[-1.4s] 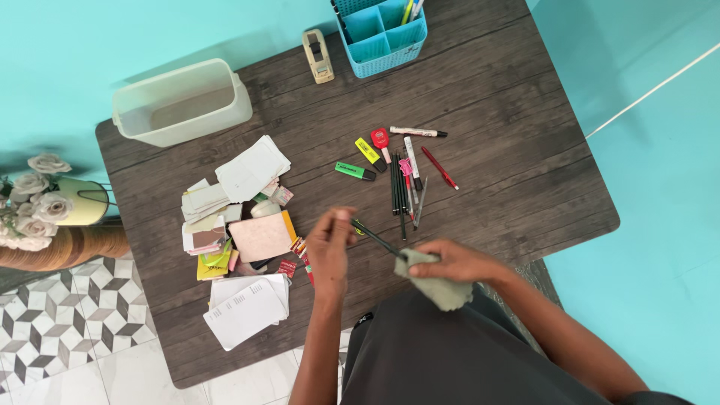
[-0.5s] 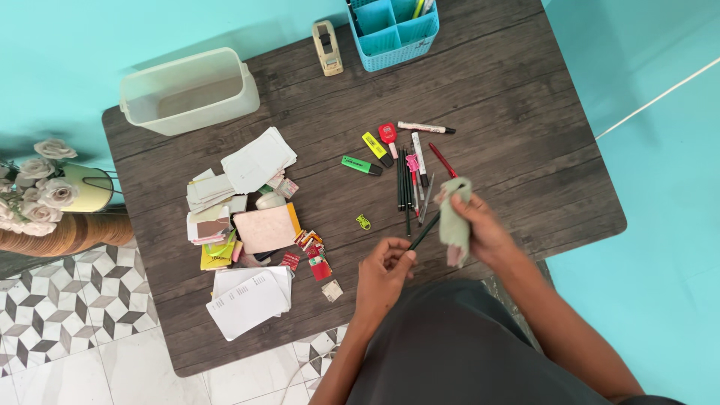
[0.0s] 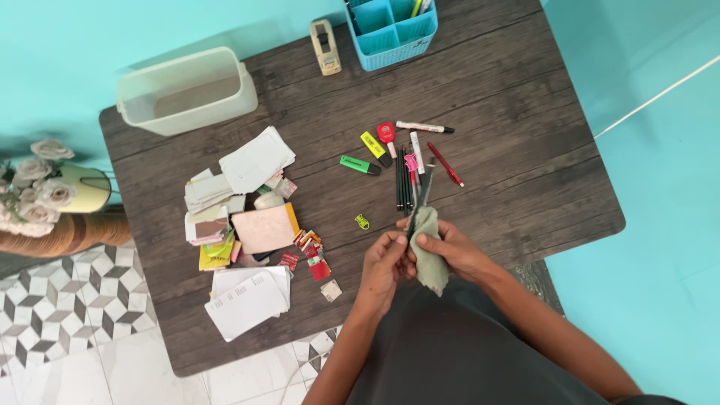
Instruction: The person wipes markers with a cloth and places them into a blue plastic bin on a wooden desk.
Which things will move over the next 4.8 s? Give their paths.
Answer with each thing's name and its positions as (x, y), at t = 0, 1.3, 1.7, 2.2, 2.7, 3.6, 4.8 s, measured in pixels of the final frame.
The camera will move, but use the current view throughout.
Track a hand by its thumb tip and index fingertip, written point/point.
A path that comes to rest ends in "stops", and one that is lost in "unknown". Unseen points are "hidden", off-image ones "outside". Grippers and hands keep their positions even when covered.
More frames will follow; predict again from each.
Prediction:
pale green cloth: (429, 252) (434, 240) (460, 216) (484, 215) (491, 232) stops
dark green pencil: (421, 202) (430, 220) (432, 230) (420, 213) (436, 199) (365, 7) (354, 15)
left hand: (401, 237)/(408, 240) (407, 245)/(411, 252) (408, 246)/(414, 253) (398, 240)/(405, 241) (410, 223)/(415, 220) (373, 50)/(366, 45) (383, 185)/(383, 179)
right hand: (420, 235)/(406, 228) (428, 220)/(418, 219) (465, 186)/(450, 188) (484, 207)/(504, 189) (463, 170)/(455, 166) outside (476, 168)/(476, 156)

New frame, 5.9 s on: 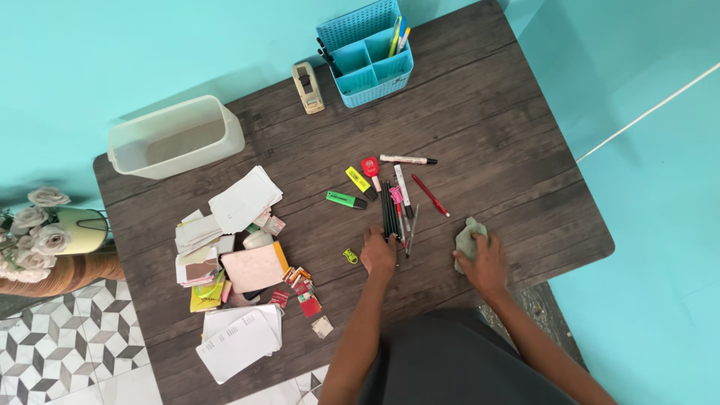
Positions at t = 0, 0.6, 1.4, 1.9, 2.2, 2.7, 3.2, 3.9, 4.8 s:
pale green cloth: (467, 242) (460, 241) (404, 251) (431, 258) (421, 281) (435, 257) (463, 224) (417, 282) (414, 298)
dark green pencil: (385, 211) (386, 210) (416, 228) (414, 249) (429, 243) (408, 252) (415, 263) (399, 274) (379, 272)
left hand: (393, 236)/(381, 232) (392, 236)/(380, 231) (391, 259)/(399, 258) (391, 267)/(395, 260) (399, 272)/(401, 273) (381, 280)/(388, 280) (386, 284)/(391, 285) (390, 263)/(386, 244) (361, 248)/(363, 244)
right hand: (455, 254)/(475, 231) (463, 234)/(459, 221) (415, 273)/(393, 246) (444, 239)/(423, 238) (418, 260)/(407, 259) (446, 236)/(434, 232) (475, 202)/(456, 198) (402, 265)/(396, 266) (391, 292)/(391, 291)

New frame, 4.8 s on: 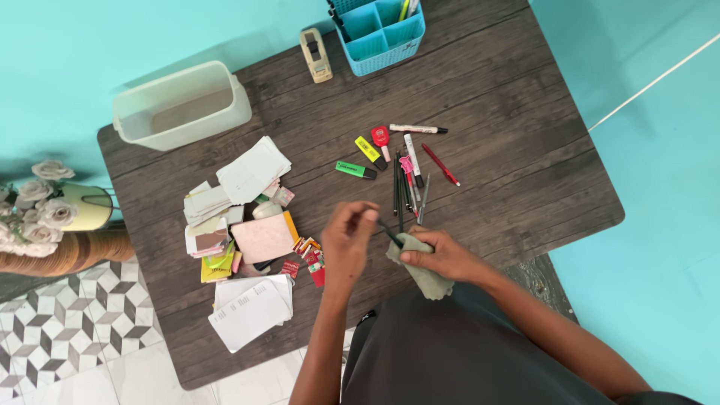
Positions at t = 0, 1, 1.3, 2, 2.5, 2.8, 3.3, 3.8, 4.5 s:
pale green cloth: (423, 268) (443, 242) (455, 231) (469, 221) (479, 218) stops
dark green pencil: (391, 235) (435, 225) (431, 236) (427, 198) (403, 106) outside (339, 11) (342, 18) (348, 30)
left hand: (374, 211)/(374, 209) (415, 257)/(413, 249) (416, 263)/(417, 250) (412, 232)/(413, 220) (384, 146)/(379, 133) (365, 86)/(354, 74) (359, 58)/(343, 45) (355, 52)/(341, 34) (367, 110)/(355, 99)
right hand: (403, 257)/(402, 258) (441, 213)/(432, 217) (460, 201)/(449, 204) (460, 189)/(467, 176) (416, 72)/(417, 78) outside (343, 12)/(344, 6) (343, 19)/(343, 13) (415, 101)/(412, 97)

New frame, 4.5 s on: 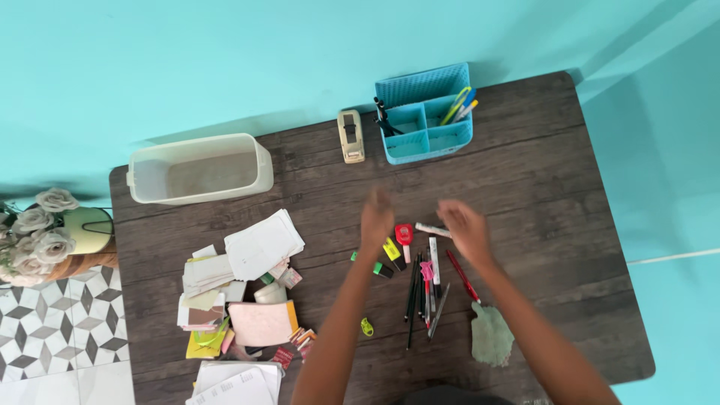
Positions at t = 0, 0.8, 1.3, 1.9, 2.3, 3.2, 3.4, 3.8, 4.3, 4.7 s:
pale green cloth: (491, 334) (472, 324) (469, 342) (418, 348) (439, 372) (437, 392) (459, 377) (478, 347) (460, 367) (433, 397)
dark green pencil: (409, 292) (406, 285) (394, 306) (419, 354) (428, 376) (431, 391) outside (428, 397) (435, 404) (429, 401)
left hand: (391, 203)/(381, 186) (405, 309)/(395, 307) (398, 325)/(397, 326) (393, 383)/(402, 367) (401, 401)/(413, 390) outside outside outside outside outside/(402, 381)
right hand: (444, 213)/(441, 206) (456, 349)/(477, 319) (470, 351)/(466, 333) (429, 391)/(411, 361) (455, 373)/(430, 365) (438, 397)/(424, 384) (463, 380)/(442, 368) (495, 354)/(473, 338) (469, 368)/(450, 361) (427, 399)/(418, 391)

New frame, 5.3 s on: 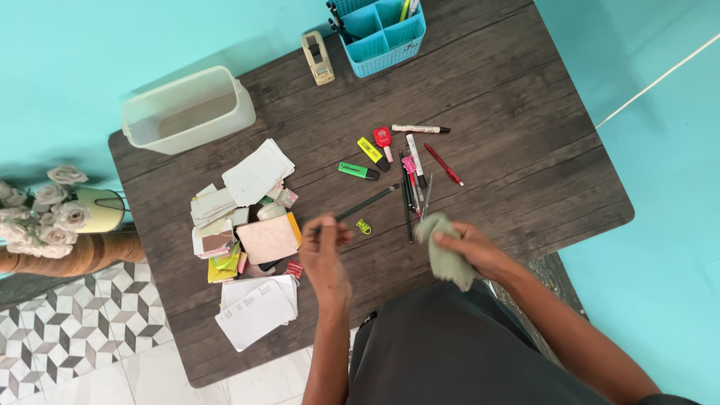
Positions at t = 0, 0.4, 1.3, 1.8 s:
pale green cloth: (444, 251) (429, 246) (472, 196) (442, 234)
dark green pencil: (360, 207) (418, 212) (421, 215) (427, 231)
left hand: (331, 221)/(333, 217) (410, 243)/(407, 237) (402, 251)/(410, 252) (406, 245)/(417, 250)
right hand: (435, 238)/(429, 242) (421, 226)/(404, 224) (485, 170)/(462, 171) (437, 213)/(425, 219)

